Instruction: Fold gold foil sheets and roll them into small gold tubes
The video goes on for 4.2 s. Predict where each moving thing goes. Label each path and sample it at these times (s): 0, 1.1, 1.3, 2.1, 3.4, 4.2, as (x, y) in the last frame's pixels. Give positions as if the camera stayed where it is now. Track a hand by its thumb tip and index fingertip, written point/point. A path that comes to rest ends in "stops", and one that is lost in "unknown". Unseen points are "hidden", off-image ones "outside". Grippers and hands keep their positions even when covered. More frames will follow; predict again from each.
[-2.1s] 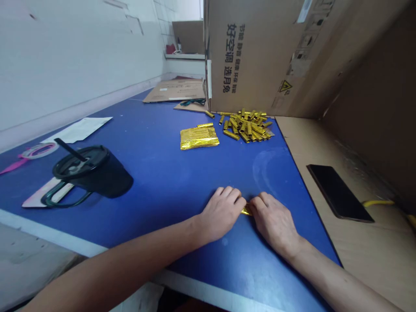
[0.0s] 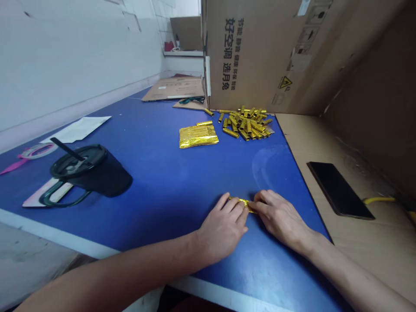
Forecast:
left hand: (247, 228)/(250, 210) (248, 236)/(247, 206) (248, 243)/(246, 204) (245, 243)/(243, 203) (253, 271)/(243, 215) (253, 274)/(244, 217)
right hand: (256, 207)/(246, 206) (256, 221)/(252, 204) (251, 231)/(251, 204) (250, 235)/(245, 207) (251, 228)/(248, 204) (242, 230)/(238, 197)

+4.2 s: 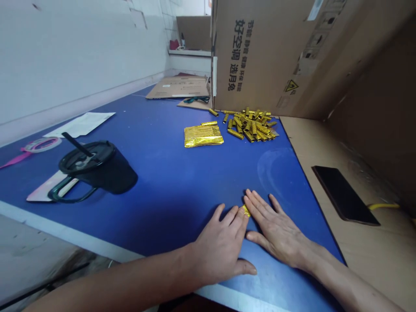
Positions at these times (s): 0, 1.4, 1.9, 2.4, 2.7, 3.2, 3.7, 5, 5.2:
gold foil strip: (246, 211) (243, 206) (243, 207) (248, 208) (247, 206) (253, 203) (245, 204) (245, 201) (244, 200)
left hand: (260, 275)/(250, 219) (253, 260)/(244, 211) (257, 253)/(245, 211) (259, 265)/(249, 208) (259, 279)/(249, 218) unknown

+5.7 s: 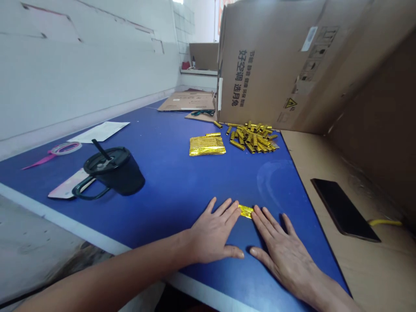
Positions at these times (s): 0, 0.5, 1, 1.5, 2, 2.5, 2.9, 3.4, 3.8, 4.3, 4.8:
gold foil strip: (245, 211) (245, 210) (245, 202) (240, 207) (238, 207) (242, 209) (239, 207) (239, 208) (238, 207) (240, 207) (243, 208)
left hand: (247, 259)/(243, 211) (248, 272)/(244, 219) (253, 279)/(248, 218) (242, 266)/(241, 217) (265, 277)/(256, 212) (249, 275)/(244, 218) (251, 284)/(246, 222) (247, 266)/(244, 219) (244, 252)/(240, 214) (237, 216)/(235, 213) (243, 211)/(236, 205)
right hand: (251, 248)/(250, 214) (254, 229)/(251, 203) (238, 241)/(235, 206) (246, 229)/(243, 200) (247, 240)/(246, 208) (251, 233)/(247, 205) (244, 229)/(243, 202) (247, 228)/(242, 202) (246, 231)/(243, 203) (249, 222)/(244, 208) (250, 216)/(246, 210)

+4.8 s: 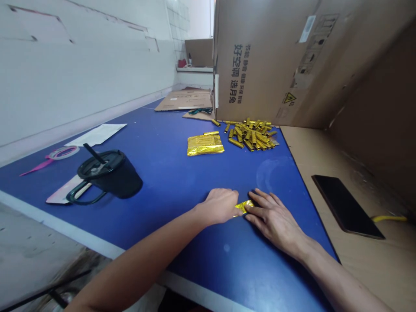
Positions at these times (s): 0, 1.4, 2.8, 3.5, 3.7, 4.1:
gold foil strip: (242, 208) (251, 200) (250, 198) (246, 201) stops
left hand: (243, 211)/(236, 206) (243, 199)/(248, 195) (261, 212)/(258, 204) (244, 184)/(238, 193) (246, 187)/(240, 194) (244, 195)/(247, 191)
right hand: (249, 216)/(245, 210) (262, 203)/(257, 196) (252, 212)/(259, 228) (249, 213)/(253, 227) (252, 213)/(260, 228) (252, 211)/(257, 222)

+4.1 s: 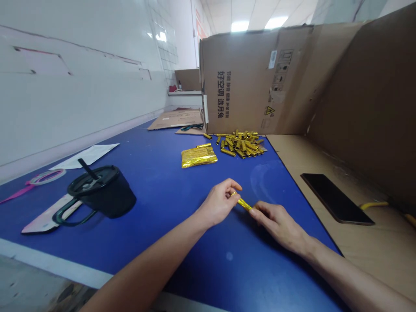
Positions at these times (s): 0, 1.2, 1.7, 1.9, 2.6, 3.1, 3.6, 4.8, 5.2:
left hand: (241, 197)/(243, 192) (251, 199)/(245, 201) (245, 193)/(244, 199) (238, 196)/(239, 194) (257, 204)/(248, 209) (239, 185)/(231, 190) (242, 187)/(236, 196) (257, 204)/(250, 207) (253, 199)/(246, 203)

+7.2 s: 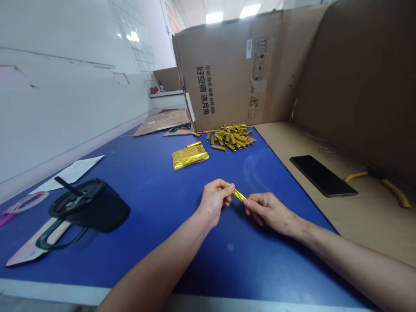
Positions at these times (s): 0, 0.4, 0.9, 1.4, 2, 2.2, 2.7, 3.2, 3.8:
left hand: (241, 187)/(233, 192) (237, 184)/(234, 193) (247, 195)/(247, 195) (233, 182)/(231, 184) (246, 194)/(244, 193) (250, 195)/(244, 202) (242, 184)/(236, 191) (238, 183)/(230, 189) (236, 181)/(231, 193)
right hand: (242, 200)/(247, 215) (247, 205)/(255, 215) (244, 201)/(250, 216) (248, 203)/(256, 215) (245, 199)/(248, 214) (247, 201)/(250, 213) (246, 198)/(254, 214) stops

